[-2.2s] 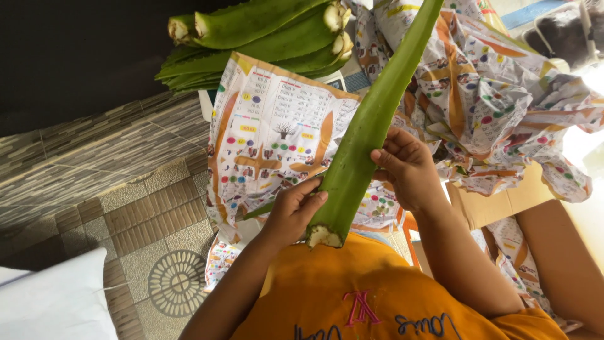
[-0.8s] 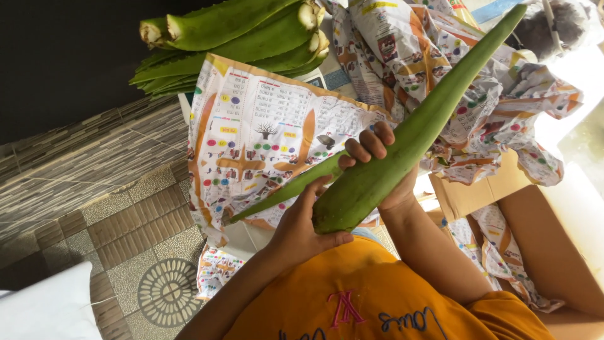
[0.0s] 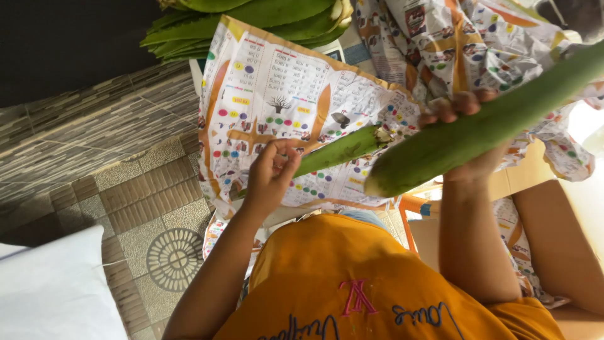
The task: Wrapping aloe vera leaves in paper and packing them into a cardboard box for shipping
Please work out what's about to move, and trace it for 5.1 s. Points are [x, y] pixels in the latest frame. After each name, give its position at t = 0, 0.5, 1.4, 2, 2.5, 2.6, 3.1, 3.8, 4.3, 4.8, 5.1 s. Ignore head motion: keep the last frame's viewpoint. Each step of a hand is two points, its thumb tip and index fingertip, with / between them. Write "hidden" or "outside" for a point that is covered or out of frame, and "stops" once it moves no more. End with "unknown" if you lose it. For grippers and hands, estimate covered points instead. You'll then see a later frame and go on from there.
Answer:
long aloe vera leaf: [481, 127] [471, 125] [452, 128] [336, 172] [334, 163] [334, 163] [334, 163] [334, 163] [334, 163] [330, 158] [329, 159]
aloe vera leaf with ragged base: [326, 156] [333, 152] [348, 157] [275, 246] [324, 194] [339, 164] [335, 152] [327, 146] [254, 128] [215, 126] [210, 125]
left hand: [299, 161]/[299, 147] [287, 184]/[287, 163] [308, 181]/[305, 179] [243, 233]/[231, 232] [287, 158]/[290, 154] [309, 137]/[318, 116] [289, 118]/[284, 99] [283, 108]/[276, 91] [258, 127]/[295, 106] [244, 132]/[287, 107] [242, 132]/[284, 114]
right hand: [502, 105]/[484, 101] [481, 136]/[467, 141] [464, 137]/[455, 144] [323, 170]/[325, 167] [324, 176]/[316, 175] [338, 164]/[330, 160] [351, 158]/[341, 165] [349, 150]/[338, 151] [355, 124]/[337, 118] [341, 160]/[331, 150] [342, 162]/[331, 146]

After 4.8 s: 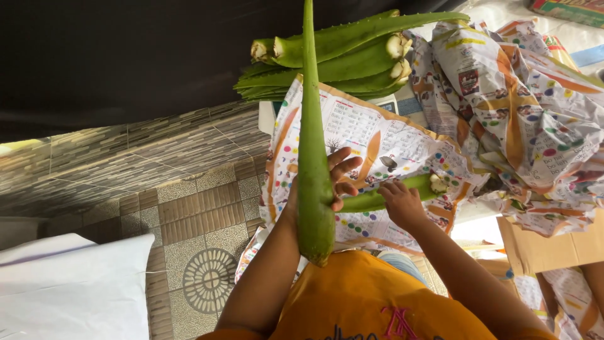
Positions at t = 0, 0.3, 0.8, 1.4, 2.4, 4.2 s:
long aloe vera leaf: [377, 198] [376, 199] [386, 207] [412, 175] [550, 141] [338, 36]
aloe vera leaf with ragged base: [313, 156] [311, 156] [278, 160] [233, 157] [242, 155] [202, 262]
left hand: [310, 164]/[349, 148] [308, 164]/[346, 153] [268, 160]/[314, 147] [230, 183]/[267, 148] [249, 175]/[281, 152] [207, 265]/[221, 243]
right hand: [387, 202]/[378, 191] [388, 204]/[378, 187] [387, 202]/[387, 196] [437, 186]/[433, 175] [507, 175]/[487, 188] [333, 42]/[338, 50]

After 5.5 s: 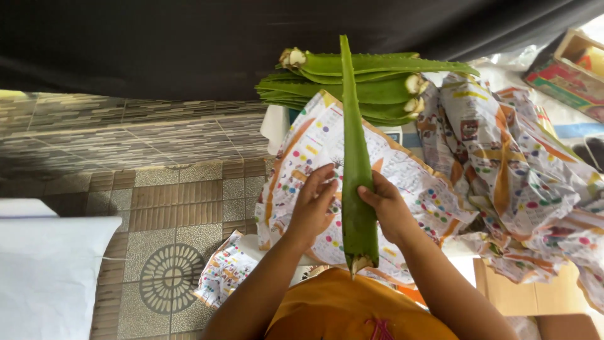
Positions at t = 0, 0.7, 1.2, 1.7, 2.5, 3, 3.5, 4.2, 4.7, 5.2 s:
aloe vera leaf with ragged base: [357, 170] [423, 170] [442, 178] [440, 184] [359, 228] [360, 223] [353, 223] stops
flat printed paper sheet: [340, 184] [340, 184] [340, 184] [340, 184] [351, 195] [328, 191] [332, 182] stops
left hand: [337, 181]/[335, 167] [288, 181]/[292, 178] [265, 176]/[296, 189] [283, 178]/[265, 166] [282, 198]/[290, 189] [271, 179]/[264, 166] [372, 225]/[373, 218] [417, 303]/[413, 299] unknown
right hand: [357, 188]/[354, 170] [417, 193]/[416, 178] [437, 196]/[442, 182] [443, 197]/[445, 185] [354, 229]/[356, 227] [364, 225]/[365, 224] [451, 300]/[458, 294] outside outside outside

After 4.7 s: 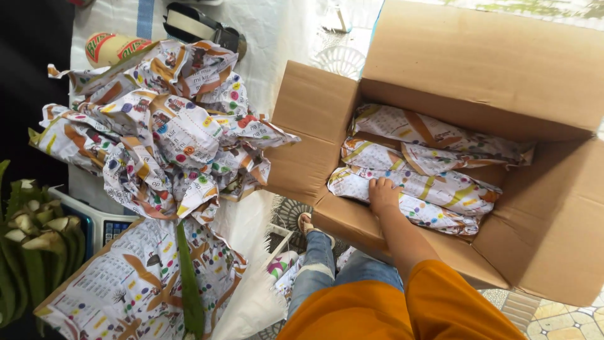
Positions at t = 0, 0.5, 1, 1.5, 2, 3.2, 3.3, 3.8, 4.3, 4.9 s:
printed paper wrapper: [401, 203] [382, 197] [288, 271] [208, 318] outside [125, 334] outside [62, 317] outside outside
right hand: [373, 194]/[376, 183] [387, 200]/[381, 181] [331, 207]/[323, 216] [286, 291]/[288, 269] outside [235, 300]/[216, 245] [236, 288]/[215, 259] [215, 239]/[229, 219] [315, 264]/[379, 173] [428, 243]/[522, 172]

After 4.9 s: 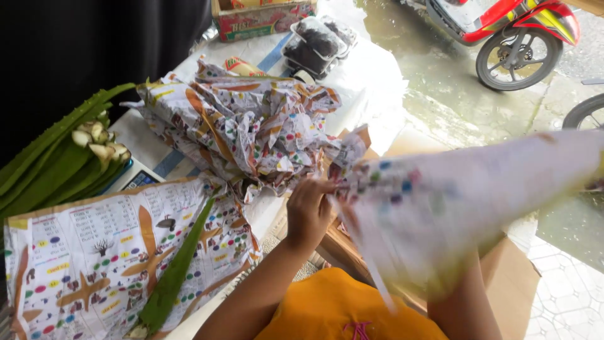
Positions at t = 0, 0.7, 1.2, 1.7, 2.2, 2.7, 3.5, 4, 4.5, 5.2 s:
printed paper wrapper: [448, 198] [464, 190] [480, 182] [394, 167] [400, 199] [415, 215] [398, 205] [389, 212] [360, 192] [428, 167]
left hand: [330, 191]/[335, 193] [335, 165]/[334, 162] [326, 147]/[320, 150] [404, 164]/[414, 168] [381, 179]/[400, 186] [389, 187]/[343, 164] [356, 189]/[350, 180] [366, 182]/[363, 177] [352, 175]/[356, 171] [333, 179]/[351, 175]
right hand: [499, 162]/[520, 160] [524, 188]/[510, 173] [540, 169]/[538, 158] [402, 212]/[410, 168] [375, 208]/[382, 173] [409, 221]/[411, 186] [430, 221]/[422, 182] [393, 196]/[377, 186] [365, 214]/[366, 206] [478, 144]/[478, 158]

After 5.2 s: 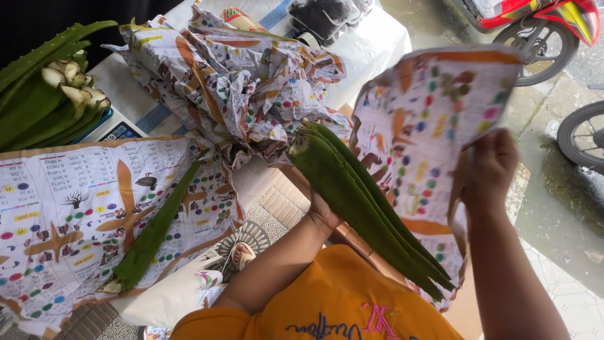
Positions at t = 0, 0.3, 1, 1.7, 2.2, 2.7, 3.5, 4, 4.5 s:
printed paper wrapper: [425, 151] [423, 188] [398, 183] stops
aloe vera leaf with dark blotches: [354, 203] [346, 198] [352, 197] [333, 195] [328, 195] [331, 200] [111, 240] outside outside
aloe vera leaf with brown base: [376, 194] [364, 192] [371, 190] [427, 179] [428, 176] [424, 187] [268, 193] [197, 144] [200, 135]
left hand: [325, 154]/[343, 151] [312, 156]/[336, 155] [337, 155]/[346, 158] [321, 162]/[327, 161] [319, 163]/[324, 162] [292, 162]/[321, 161] outside/[68, 194] outside outside
right hand: [481, 132]/[478, 147] [470, 162]/[466, 163] [377, 212]/[360, 174] [446, 198]/[410, 170] [447, 193]/[411, 166] [450, 190]/[407, 175] [261, 209]/[257, 172] [192, 155]/[197, 132] [201, 155]/[199, 128]

